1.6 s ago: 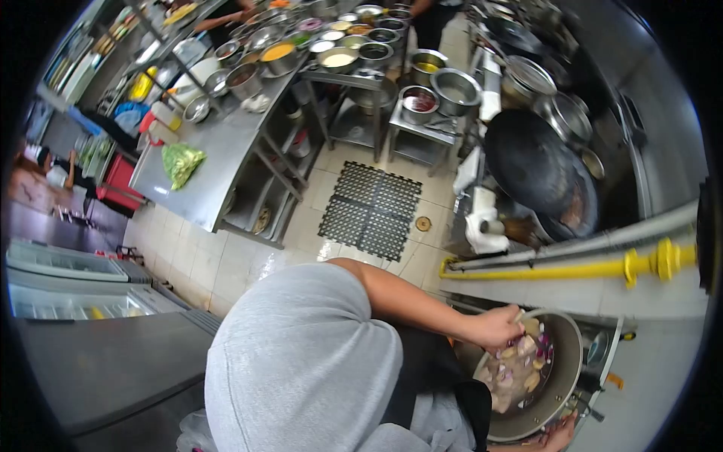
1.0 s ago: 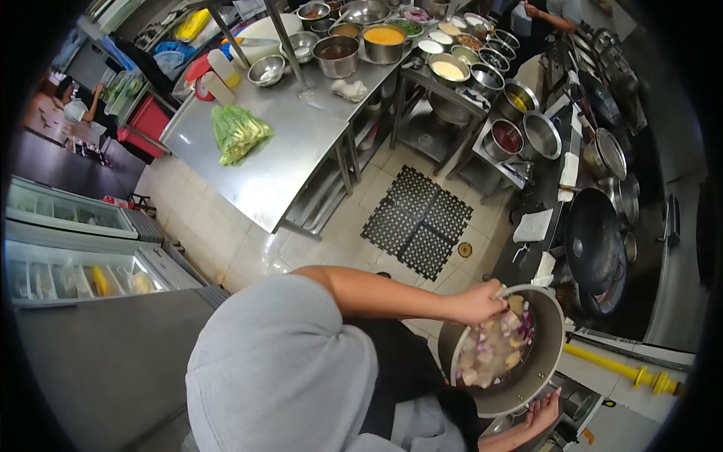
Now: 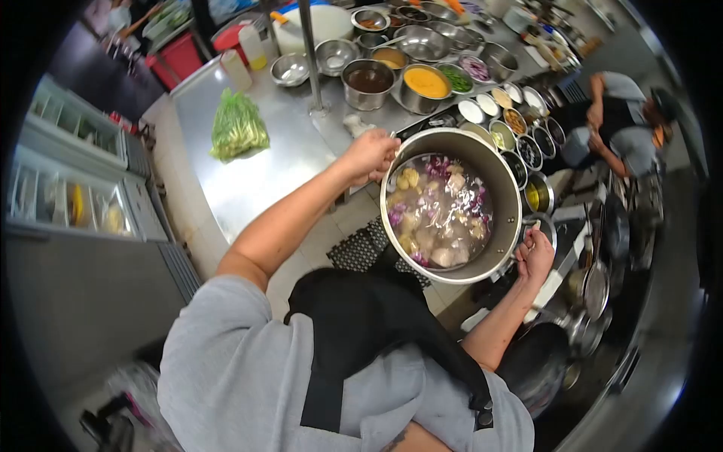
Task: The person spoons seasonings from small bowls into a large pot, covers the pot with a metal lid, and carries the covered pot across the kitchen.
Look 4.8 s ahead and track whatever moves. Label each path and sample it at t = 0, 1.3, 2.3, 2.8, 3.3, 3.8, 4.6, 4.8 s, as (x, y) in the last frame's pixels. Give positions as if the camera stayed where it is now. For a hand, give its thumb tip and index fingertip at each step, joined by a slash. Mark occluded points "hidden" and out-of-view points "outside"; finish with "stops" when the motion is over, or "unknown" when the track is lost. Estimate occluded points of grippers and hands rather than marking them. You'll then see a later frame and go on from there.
large metal pot: (451, 206) (422, 116) (424, 119) (440, 112) (446, 115) (446, 111) (410, 115) (430, 102)
crumpled white rag: (357, 125) (357, 125) (331, 127) hidden hidden hidden hidden hidden
left hand: (398, 142)/(393, 148) (364, 77)/(364, 80) (332, 124)/(315, 133) (365, 73)/(353, 80) (371, 75)/(357, 83) (367, 80)/(355, 92) (347, 80)/(335, 92) (348, 79)/(336, 91)
right hand: (538, 226)/(530, 233) (502, 116)/(498, 122) (501, 109)/(498, 115) (501, 107)/(499, 113) (504, 118)/(501, 124) (502, 108)/(498, 111) unknown

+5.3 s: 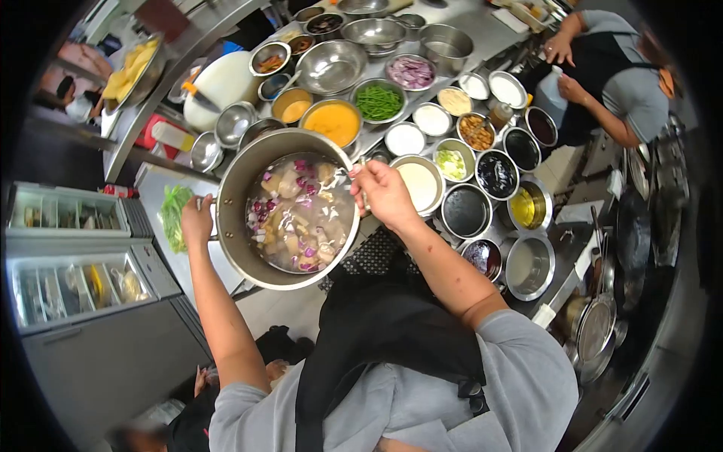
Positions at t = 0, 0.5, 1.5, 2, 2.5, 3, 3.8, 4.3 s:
metal fork: (472, 77) (472, 77) (472, 77) (474, 73) (476, 76) (478, 77) (459, 107) (463, 105)
right hand: (355, 170)/(351, 180) (356, 185)/(356, 196) (477, 123)/(484, 131) (466, 75)/(475, 82) (480, 60)/(480, 69) (479, 75)/(478, 75) (468, 109)/(466, 109) (476, 112)/(472, 110)

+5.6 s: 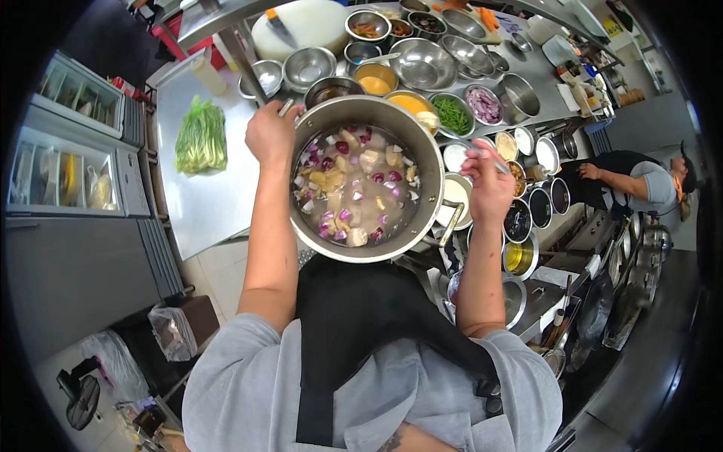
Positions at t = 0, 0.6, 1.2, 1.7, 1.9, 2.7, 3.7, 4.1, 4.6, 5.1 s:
metal fork: (461, 140) (523, 154) (514, 157) (513, 159) (514, 157) (524, 157) (525, 159) (519, 139) (415, 149) (534, 146)
left hand: (302, 106)/(279, 105) (307, 102)/(286, 103) (319, 97)/(292, 97) (320, 94)/(296, 98) (320, 96)/(295, 98) (315, 97)/(287, 101) (315, 96)/(289, 97) (312, 96)/(293, 100) (310, 99)/(291, 105) (310, 98)/(288, 99)
right hand: (486, 153)/(477, 142) (529, 169)/(527, 162) (519, 159)/(516, 156) (521, 161)/(517, 160) (523, 163)/(520, 160) (535, 167)/(531, 163) (541, 168)/(537, 164) (536, 155)/(531, 147) (439, 167)/(434, 156) (541, 160)/(537, 151)

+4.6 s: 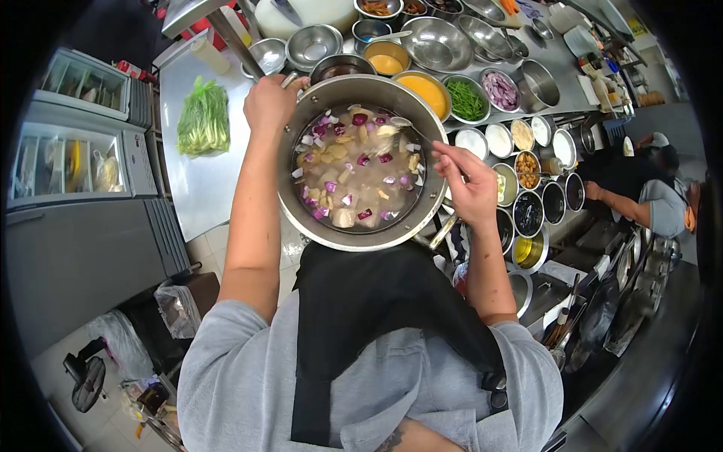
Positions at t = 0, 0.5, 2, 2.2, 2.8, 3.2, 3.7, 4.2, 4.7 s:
metal fork: (419, 138) (551, 140) (540, 149) (544, 146) (428, 138) (452, 137) (524, 158) (515, 164) (522, 160)
right hand: (444, 159)/(439, 146) (559, 157)/(555, 146) (549, 159)/(545, 155) (554, 159)/(550, 153) (459, 159)/(451, 146) (474, 171)/(470, 154) (524, 164)/(524, 159) (522, 167)/(518, 163) (531, 170)/(527, 165)

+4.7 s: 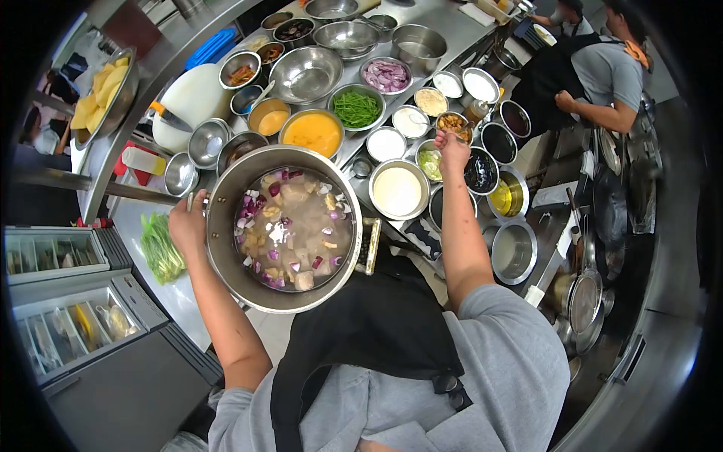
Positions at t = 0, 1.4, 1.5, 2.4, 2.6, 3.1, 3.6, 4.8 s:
metal fork: (435, 128) (429, 124) (426, 127) (431, 128) (433, 124) (399, 133) (332, 184) (433, 123)
right hand: (449, 131)/(443, 129) (437, 125)/(434, 123) (432, 128)/(430, 126) (448, 131)/(442, 129) (452, 129)/(446, 125) (428, 130)/(417, 128) (364, 183)/(353, 176) (441, 126)/(438, 123)

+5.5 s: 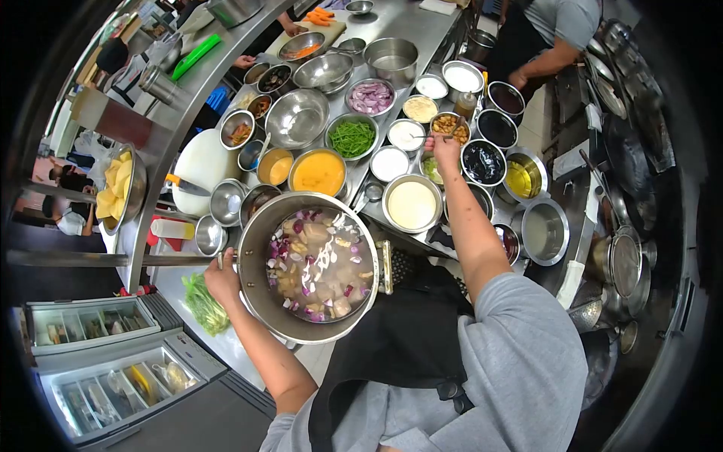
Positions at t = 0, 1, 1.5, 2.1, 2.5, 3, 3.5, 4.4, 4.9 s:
large metal pot: (308, 268) (306, 268) (309, 267) (308, 267) (305, 268) (297, 277) (309, 269) stops
metal fork: (425, 137) (422, 137) (427, 135) (424, 129) (387, 153) (339, 222) (425, 133) (424, 141) (351, 185)
right hand: (436, 134)/(429, 135) (440, 133)/(434, 132) (441, 130)/(436, 132) (443, 129)/(436, 128) (414, 143)/(405, 143) (369, 211)/(362, 208) (439, 132)/(433, 130) (438, 135)/(434, 137) (378, 177)/(368, 176)

